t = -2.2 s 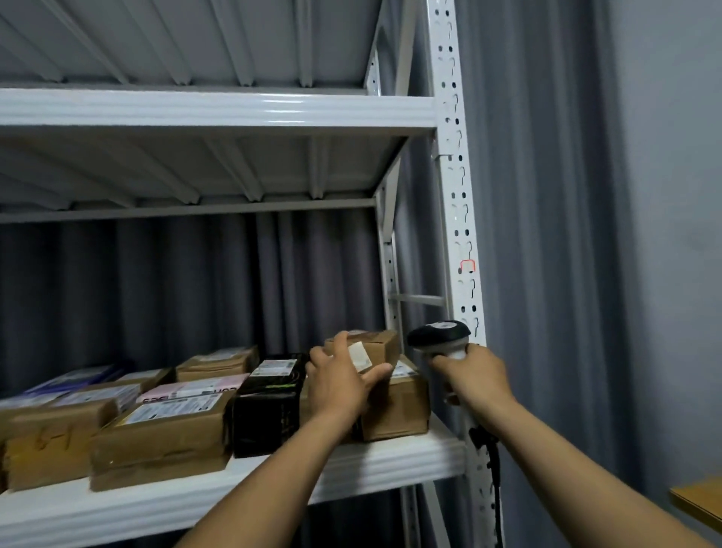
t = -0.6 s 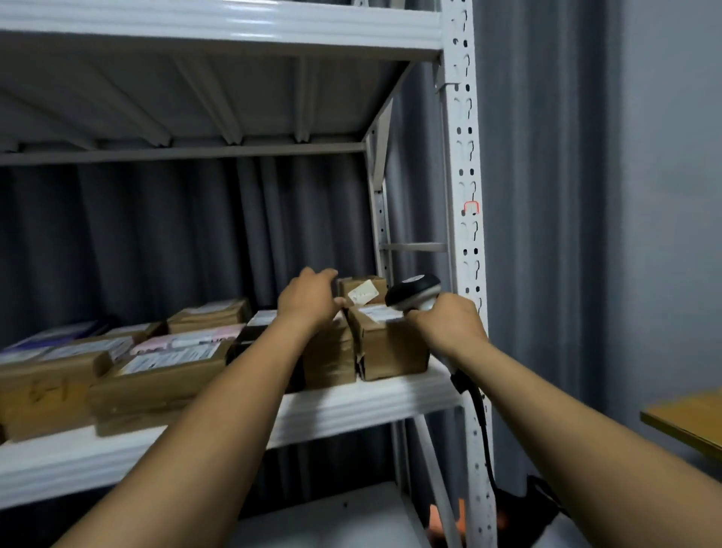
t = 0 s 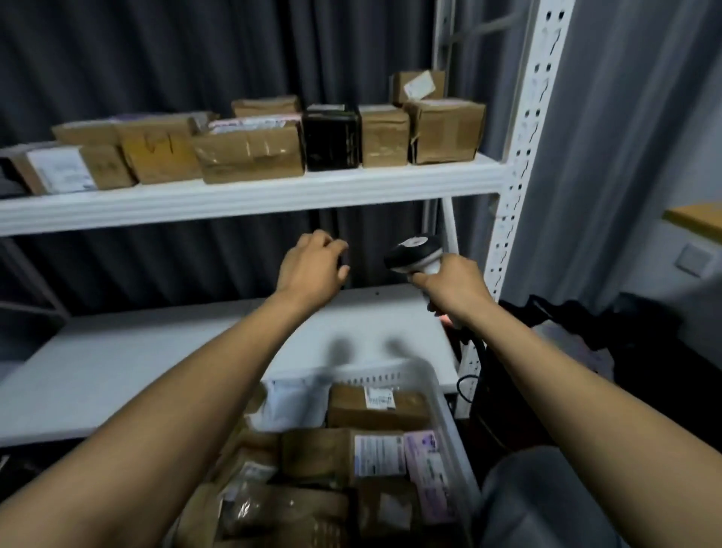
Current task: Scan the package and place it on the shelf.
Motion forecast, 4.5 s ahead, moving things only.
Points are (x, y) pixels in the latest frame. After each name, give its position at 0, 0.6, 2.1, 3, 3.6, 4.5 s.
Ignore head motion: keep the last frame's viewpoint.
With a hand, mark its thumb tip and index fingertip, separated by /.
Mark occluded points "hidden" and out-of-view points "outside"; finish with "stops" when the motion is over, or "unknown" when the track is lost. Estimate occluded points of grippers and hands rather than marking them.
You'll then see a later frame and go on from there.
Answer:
black and gray barcode scanner: (415, 256) (406, 387) (406, 378) (381, 392) (372, 383) (464, 133)
wide taped cardboard box with large white label: (389, 508) (389, 508) (358, 445) (307, 440) (318, 420) (327, 158)
left hand: (345, 264)/(343, 241) (369, 480)/(370, 447) (336, 484)/(317, 453) (302, 470)/(254, 452) (313, 449)/(274, 432) (279, 157)/(284, 170)
right hand: (416, 276)/(424, 285) (407, 404)/(417, 408) (395, 394)/(393, 394) (382, 412)/(393, 423) (372, 403)/(383, 414) (451, 159)/(455, 168)

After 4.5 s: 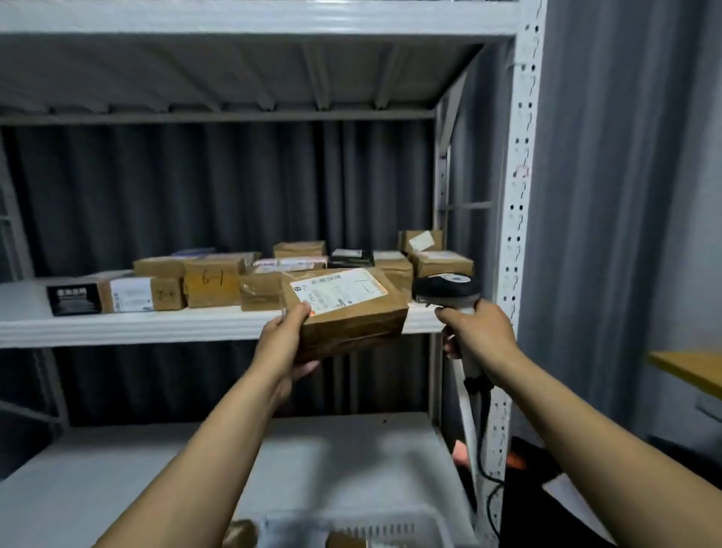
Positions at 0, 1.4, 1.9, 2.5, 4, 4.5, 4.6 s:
black and gray barcode scanner: (449, 293) (484, 223) (495, 222) (500, 230) (405, 488) (404, 476) (405, 474)
wide taped cardboard box with large white label: (344, 307) (428, 242) (436, 239) (445, 240) hidden hidden hidden
left hand: (308, 303)/(309, 311) (419, 260)/(406, 220) (431, 249)/(420, 220) (437, 249)/(425, 218) outside/(346, 525) outside/(340, 539) outside/(332, 539)
right hand: (440, 311)/(444, 318) (474, 235)/(477, 240) (488, 236)/(488, 243) (495, 244)/(498, 255) (406, 505)/(415, 514) (403, 492)/(409, 500) (405, 492)/(410, 498)

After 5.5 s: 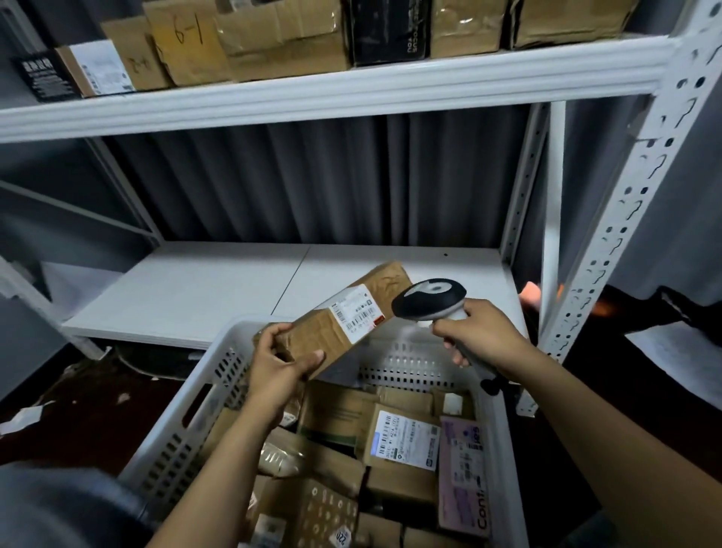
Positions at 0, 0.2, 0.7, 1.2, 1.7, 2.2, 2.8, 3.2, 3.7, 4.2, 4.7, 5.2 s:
black and gray barcode scanner: (431, 302) (432, 301) (431, 296) (453, 278) (538, 81) outside outside outside outside outside outside (472, 293)
long narrow cardboard box: (344, 319) (331, 313) (334, 319) (343, 301) (376, 179) outside outside outside outside outside stops
left hand: (322, 357)/(297, 328) (308, 353)/(281, 325) (310, 355)/(284, 326) (310, 326)/(281, 307) (274, 176)/(260, 175) outside outside outside outside outside (411, 87)/(412, 39) (387, 344)/(389, 314)
right hand: (436, 330)/(438, 329) (437, 326)/(443, 335) (435, 320)/(444, 331) (446, 303)/(452, 311) (508, 141)/(518, 154) outside outside outside outside outside (499, 29)/(512, 46) (467, 316)/(475, 317)

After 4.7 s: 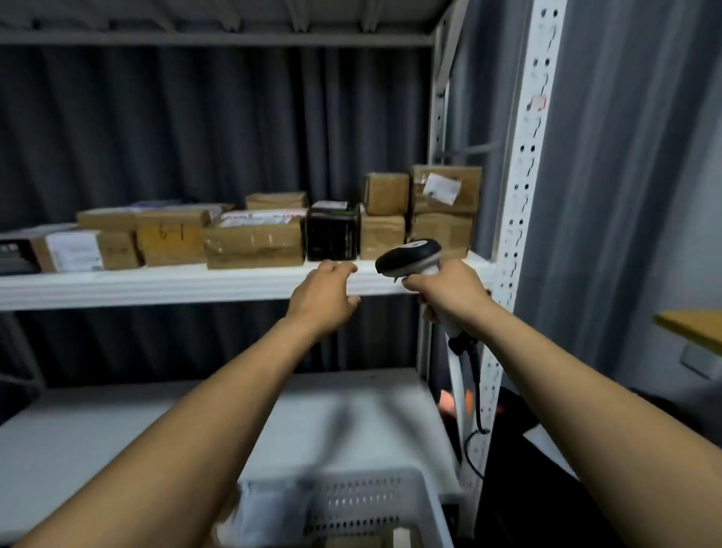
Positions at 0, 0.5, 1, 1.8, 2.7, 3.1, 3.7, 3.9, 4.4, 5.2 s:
black and gray barcode scanner: (412, 261) (410, 431) (384, 478) (377, 463) (366, 449) (369, 452) (362, 479) (365, 477) (363, 465) (414, 281)
cardboard box with white and blue label: outside outside outside (336, 528) (345, 514) (344, 509) (268, 507) (270, 504) (283, 492) (328, 311)
left hand: (357, 294)/(354, 263) (343, 489)/(341, 457) outside/(334, 542) (315, 543)/(295, 528) (326, 538)/(311, 509) (328, 529)/(302, 490) (264, 538)/(216, 511) (267, 536)/(218, 510) (268, 514)/(229, 492) (344, 324)/(306, 268)
right hand: (409, 282)/(417, 290) (410, 453)/(416, 452) (390, 500)/(399, 505) (373, 480)/(382, 485) (362, 472)/(356, 465) (364, 475)/(362, 472) (370, 501)/(380, 511) (373, 500)/(383, 510) (372, 491)/(380, 501) (391, 300)/(388, 289)

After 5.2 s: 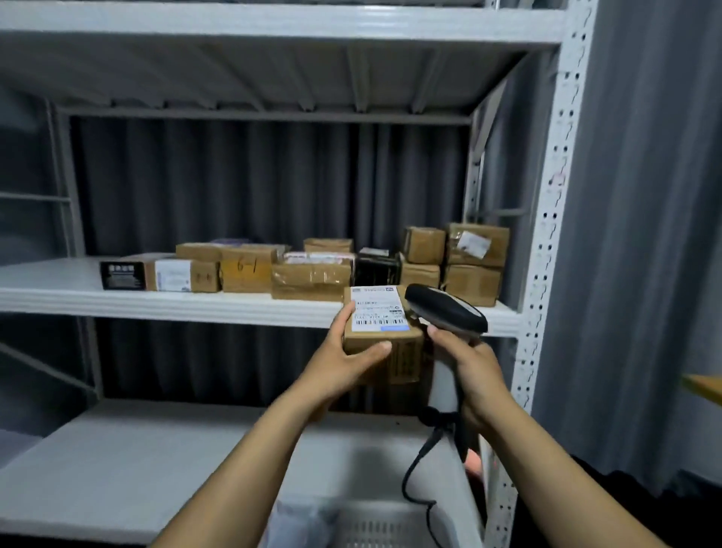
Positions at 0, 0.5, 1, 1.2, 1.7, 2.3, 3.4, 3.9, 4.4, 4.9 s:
black and gray barcode scanner: (446, 316) (447, 210) (453, 206) (455, 204) (442, 223) (424, 402) (365, 518) (356, 493) (370, 498) (388, 462)
cardboard box with white and blue label: (381, 330) (380, 236) (386, 239) stops
white plastic mailer bag: (299, 525) (299, 525) (299, 525) (299, 525) (299, 525) (299, 525) (303, 531) outside (337, 546) (351, 518)
left hand: (388, 346)/(360, 301) (380, 252)/(366, 213) (383, 243)/(378, 220) (385, 240)/(383, 218) (377, 241)/(374, 217) (348, 428)/(350, 401) outside/(270, 532) outside/(299, 545) outside/(317, 527) (339, 544)/(329, 507)
right hand: (427, 330)/(425, 322) (430, 218)/(433, 225) (440, 215)/(444, 220) (442, 213)/(445, 220) (433, 234)/(437, 238) (421, 422)/(425, 424) (365, 537)/(377, 543) (355, 511)/(365, 520) (368, 516)/(379, 524) (376, 475)/(375, 481)

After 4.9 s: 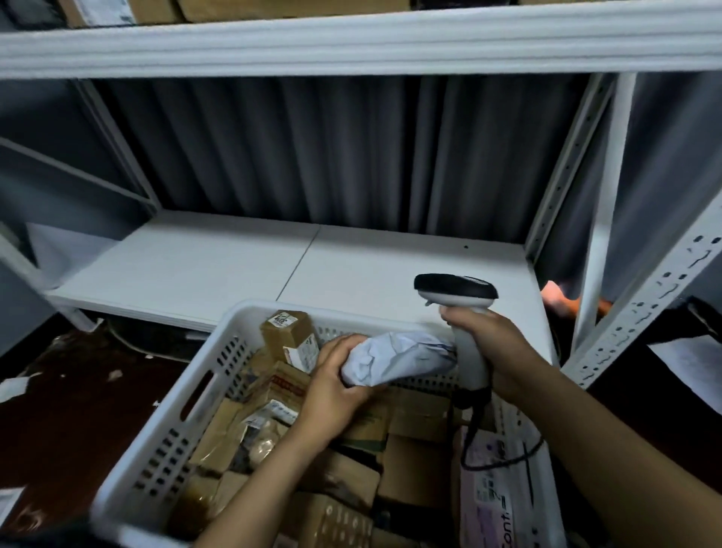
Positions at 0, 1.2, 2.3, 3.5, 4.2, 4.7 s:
black and gray barcode scanner: (458, 295) (454, 295) (428, 308) (636, 63) outside outside
white plastic mailer bag: (397, 358) (391, 352) (305, 337) (416, 72) outside outside
left hand: (382, 379)/(371, 338) (379, 360)/(351, 342) (318, 365)/(290, 356) (359, 130)/(359, 124) outside outside
right hand: (439, 310)/(435, 316) (434, 319)/(429, 312) (423, 333)/(432, 355) (578, 125)/(595, 152) outside outside

